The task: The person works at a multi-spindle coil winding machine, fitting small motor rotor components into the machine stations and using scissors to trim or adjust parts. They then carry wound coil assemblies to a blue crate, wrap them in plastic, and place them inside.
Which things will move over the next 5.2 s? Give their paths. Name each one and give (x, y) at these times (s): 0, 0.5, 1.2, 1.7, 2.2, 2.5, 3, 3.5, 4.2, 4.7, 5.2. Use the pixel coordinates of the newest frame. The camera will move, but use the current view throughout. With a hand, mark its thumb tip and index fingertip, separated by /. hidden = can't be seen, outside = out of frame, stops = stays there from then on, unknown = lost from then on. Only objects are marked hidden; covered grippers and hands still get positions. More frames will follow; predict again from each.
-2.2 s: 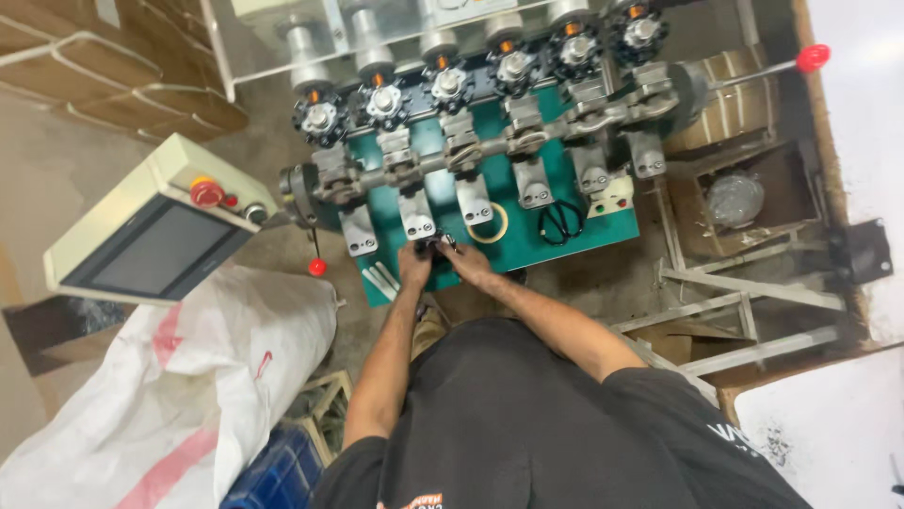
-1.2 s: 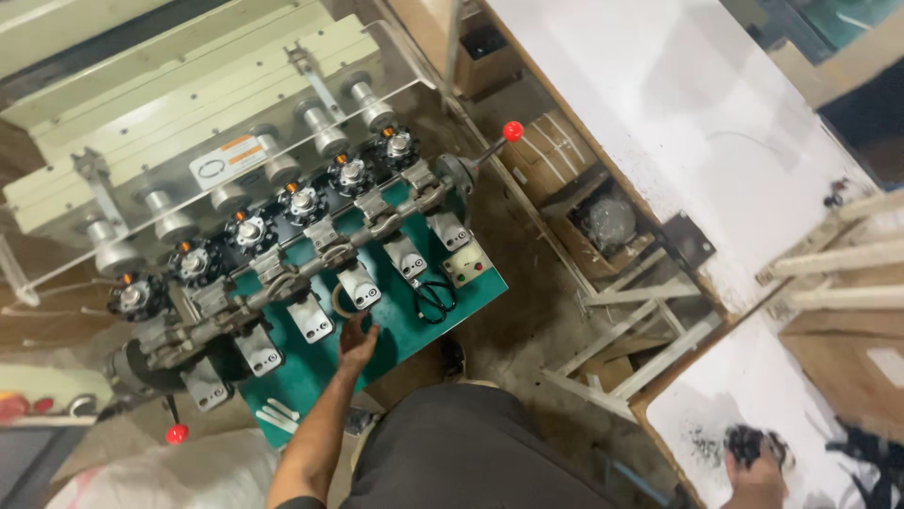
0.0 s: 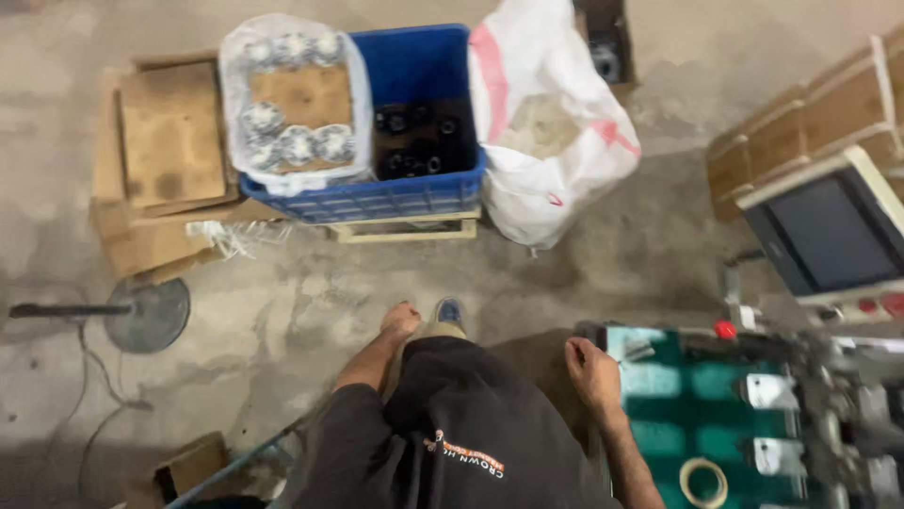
plastic-wrapped stator: (335, 143) (342, 156) (344, 163) (402, 144) hidden hidden hidden hidden hidden hidden hidden
plastic-wrapped stator: (261, 120) (261, 120) (261, 120) (261, 120) (258, 126) (257, 84) (378, 102) (383, 93) (389, 81) (408, 105) (415, 111)
bunch of empty plastic wrappers: hidden hidden hidden hidden (423, 128) (437, 161) (432, 156) (452, 182) (470, 114) (481, 135) (456, 154)
left hand: (422, 310)/(420, 308) (348, 160)/(337, 161) (337, 148)/(327, 158) (366, 165)/(359, 173) (275, 134)/(270, 145) (254, 113)/(259, 120) (373, 117)/(374, 122) (303, 170)/(297, 176) (387, 111)/(378, 103) (414, 129)/(410, 132) (415, 131)/(412, 134)
right hand: (568, 346)/(572, 341) (522, 264)/(524, 265) (390, 156)/(385, 164) (425, 128)/(427, 133) (425, 138)/(434, 136) (410, 141)/(402, 134) (394, 141)/(387, 148) (431, 175)/(431, 176) (438, 100)/(438, 102) (450, 121)/(448, 126) (429, 139)/(416, 132)

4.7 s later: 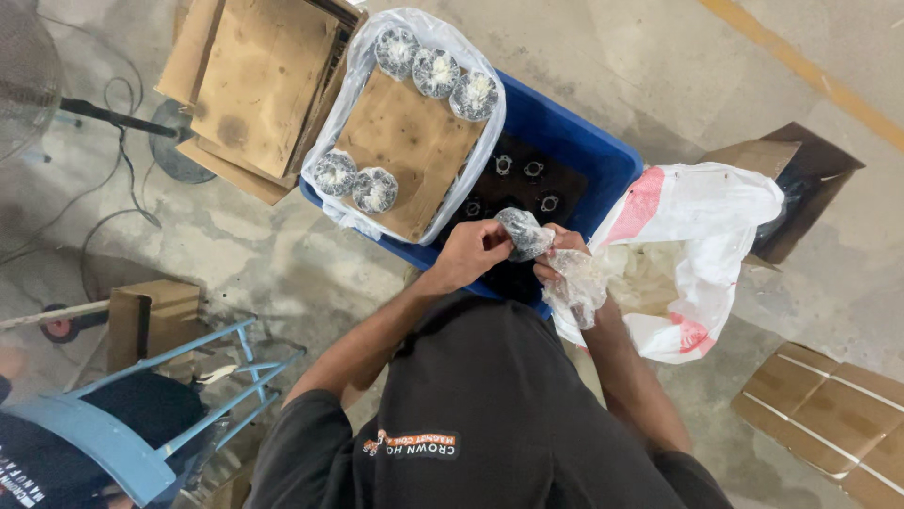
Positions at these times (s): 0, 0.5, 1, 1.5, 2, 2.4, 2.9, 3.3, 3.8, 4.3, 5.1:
plastic-wrapped stator: (520, 233) (521, 253) hidden hidden hidden hidden hidden hidden hidden hidden hidden
plastic-wrapped stator: (374, 189) (374, 189) (375, 187) (449, 198) (485, 254) hidden hidden hidden hidden hidden hidden
plastic-wrapped stator: (335, 173) (335, 173) (335, 173) (335, 173) (335, 173) (333, 169) (388, 169) (476, 216) hidden hidden hidden
bunch of empty plastic wrappers: (576, 283) (535, 294) (526, 282) (483, 262) (513, 281) (518, 261) (492, 266) (476, 262) (510, 251) (499, 208) hidden
left hand: (511, 247)/(506, 242) (512, 244)/(507, 241) (382, 190)/(373, 188) (415, 189)/(415, 192) (445, 236)/(443, 236) (337, 165)/(331, 162) (355, 154)/(353, 154) (479, 192)/(476, 194) (473, 231)/(466, 225) (493, 210)/(504, 202) (462, 224)/(466, 221)
right hand: (558, 241)/(552, 244) (520, 258)/(514, 236) (509, 240)/(506, 230) (474, 200)/(461, 208) (503, 252)/(503, 253) (515, 249)/(518, 252) (485, 219)/(483, 196) (476, 212)/(463, 213) (513, 224)/(514, 226) (522, 227)/(534, 210) (619, 265)/(617, 259)

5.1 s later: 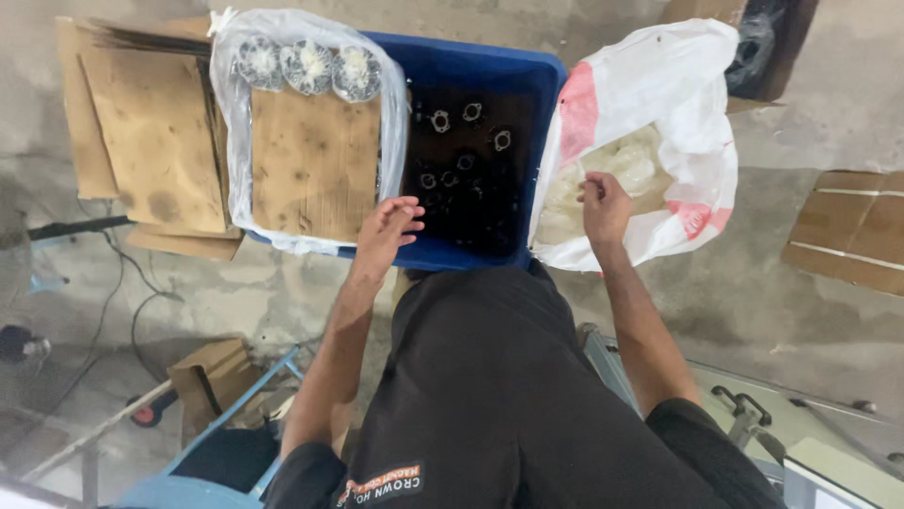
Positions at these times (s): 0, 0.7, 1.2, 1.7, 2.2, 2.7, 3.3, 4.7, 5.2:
black stator core: hidden hidden (496, 121) (483, 121) (469, 100) (458, 111) (490, 199) outside outside
black stator core: hidden hidden hidden (441, 182) (443, 234) (441, 240) (447, 224) outside outside
left hand: (408, 208)/(415, 202) (467, 206)/(446, 172) (446, 172)/(439, 152) (438, 178)/(440, 167) (440, 251)/(438, 228) (435, 260)/(437, 229) (439, 232)/(443, 209) outside outside
right hand: (590, 180)/(586, 174) (479, 225)/(473, 216) (492, 120)/(508, 130) (473, 127)/(486, 95) (466, 112)/(486, 88) (454, 120)/(465, 111) (494, 211)/(507, 197) outside outside

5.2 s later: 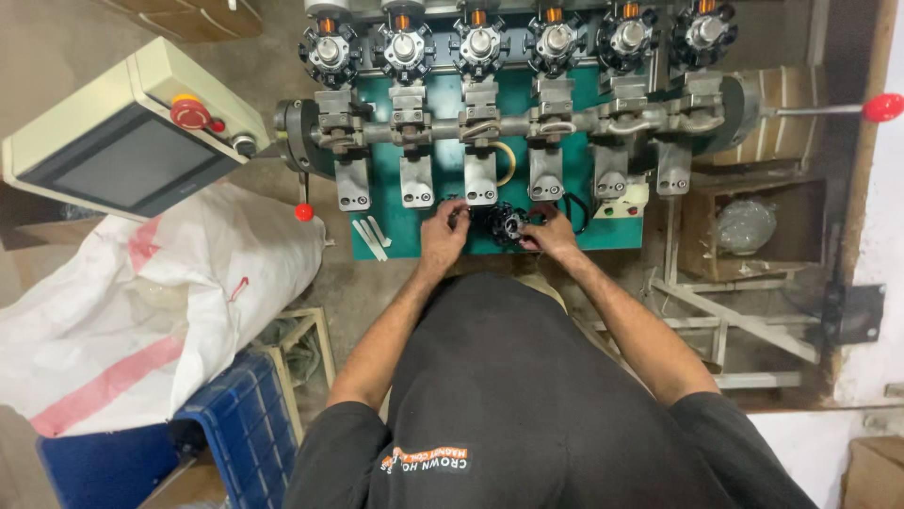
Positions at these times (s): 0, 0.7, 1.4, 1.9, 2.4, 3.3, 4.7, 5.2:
black stator core: (510, 225) (653, 186) (662, 186) stops
black stator core: hidden (509, 224) (509, 224) (528, 214) (589, 187) (600, 183) stops
black stator core: hidden hidden hidden hidden (501, 215) (535, 216) (538, 185) (538, 185)
left hand: (468, 212)/(465, 199) (612, 162)/(650, 168) (617, 156)/(651, 169) (537, 211)/(524, 205) (552, 158)/(592, 163) (524, 194)/(512, 182) (223, 155)/(201, 167) (426, 241)/(418, 230)
right hand: (518, 225)/(525, 213) (635, 207)/(630, 207) (638, 208)/(630, 207) (556, 231)/(546, 234) (574, 204)/(565, 203) (542, 215)/(530, 226) (480, 230)/(473, 232) (494, 262)/(488, 265)

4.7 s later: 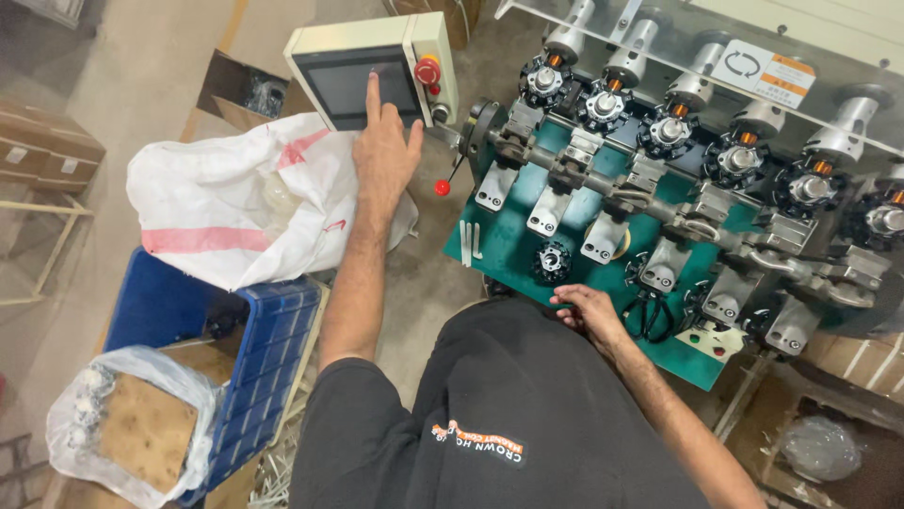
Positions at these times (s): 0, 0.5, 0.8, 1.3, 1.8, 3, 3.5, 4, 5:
black stator core: (552, 262) (552, 262) (561, 267) (579, 256) (599, 255) stops
black stator core: hidden hidden hidden hidden (549, 263) (530, 271) (547, 237) stops
black stator core: hidden hidden hidden hidden hidden (556, 266) (558, 268) (561, 269) (496, 211)
left hand: (420, 122)/(400, 122) (518, 275)/(517, 263) (569, 287)/(577, 246) (578, 222)/(608, 242) (602, 223)/(635, 241) (522, 243)/(529, 232) (549, 209)/(577, 232) (574, 270)/(575, 247) (490, 188)/(522, 203)
right hand: (566, 294)/(558, 293) (561, 330)/(553, 329) (569, 310)/(563, 306) (583, 275)/(579, 273) (596, 274)/(593, 271) (535, 278)/(525, 281) (541, 259)/(542, 258) (565, 334)/(558, 329) (493, 237)/(492, 235)

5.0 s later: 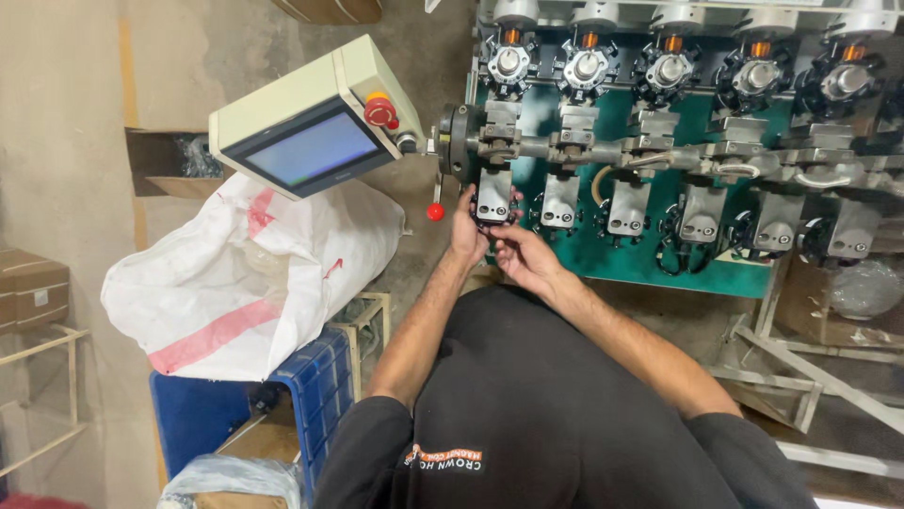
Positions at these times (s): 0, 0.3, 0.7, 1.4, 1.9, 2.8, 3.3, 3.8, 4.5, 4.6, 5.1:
masking tape roll: (613, 188) (613, 188) (613, 188) (517, 271) (527, 270) (531, 295) (517, 296) (524, 304) (521, 304) (516, 301) (520, 313)
left hand: (472, 179)/(510, 181) (476, 179)/(514, 187) (486, 254)/(461, 267) (496, 233)/(521, 251) (524, 252)/(523, 253) (533, 271)/(521, 260) (526, 233)/(513, 208) (524, 247)/(517, 242) (518, 253)/(507, 245) (515, 232)/(503, 224) (516, 229)/(501, 215)
right hand: (495, 228)/(493, 226) (504, 246)/(496, 240) (586, 275)/(579, 274) (531, 284)/(527, 272) (525, 290)/(526, 276) (536, 277)/(530, 269) (526, 267)/(521, 265) (522, 274)/(528, 269) (518, 277)/(522, 271) (514, 269)/(513, 270) (523, 276)/(521, 275)

